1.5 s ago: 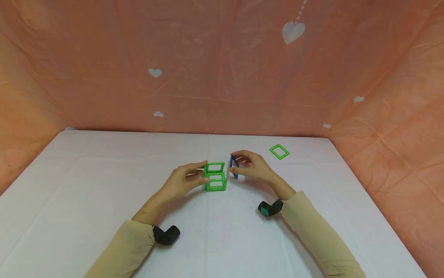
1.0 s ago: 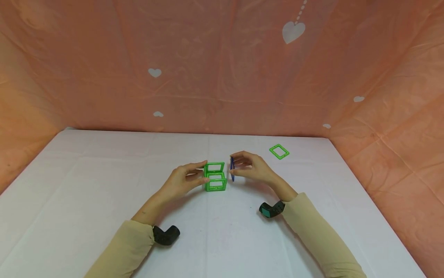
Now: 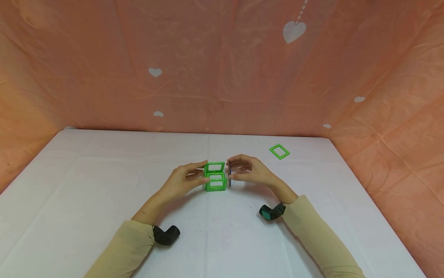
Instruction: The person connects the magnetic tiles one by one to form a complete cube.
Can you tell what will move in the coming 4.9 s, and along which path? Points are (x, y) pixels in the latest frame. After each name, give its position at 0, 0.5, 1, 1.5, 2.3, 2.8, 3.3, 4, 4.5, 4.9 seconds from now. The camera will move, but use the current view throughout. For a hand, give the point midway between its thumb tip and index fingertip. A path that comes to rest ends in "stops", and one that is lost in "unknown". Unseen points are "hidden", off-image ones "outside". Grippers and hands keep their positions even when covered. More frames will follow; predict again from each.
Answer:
right hand: (226, 170) (224, 171) (224, 171) (224, 172) (232, 166) (246, 153) (256, 150) (268, 147) (273, 148) (275, 151)

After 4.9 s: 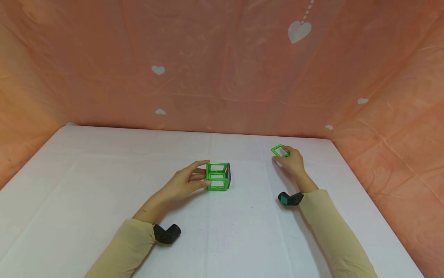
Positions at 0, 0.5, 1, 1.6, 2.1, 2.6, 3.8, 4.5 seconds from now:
green square magnetic tile: (280, 151) (277, 152) (271, 154) (264, 154) (257, 154) (252, 153) (241, 153) (235, 152)
right hand: (277, 152) (277, 153) (270, 154) (263, 154) (256, 155) (250, 155) (240, 153) (234, 153)

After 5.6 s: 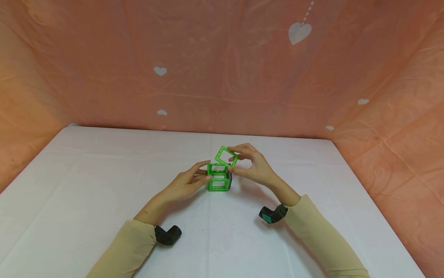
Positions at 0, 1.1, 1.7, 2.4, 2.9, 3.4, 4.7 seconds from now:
green square magnetic tile: (227, 157) (221, 164) (221, 166) stops
right hand: (226, 159) (220, 166) (221, 169) (220, 170) (221, 172) (224, 166) (224, 165)

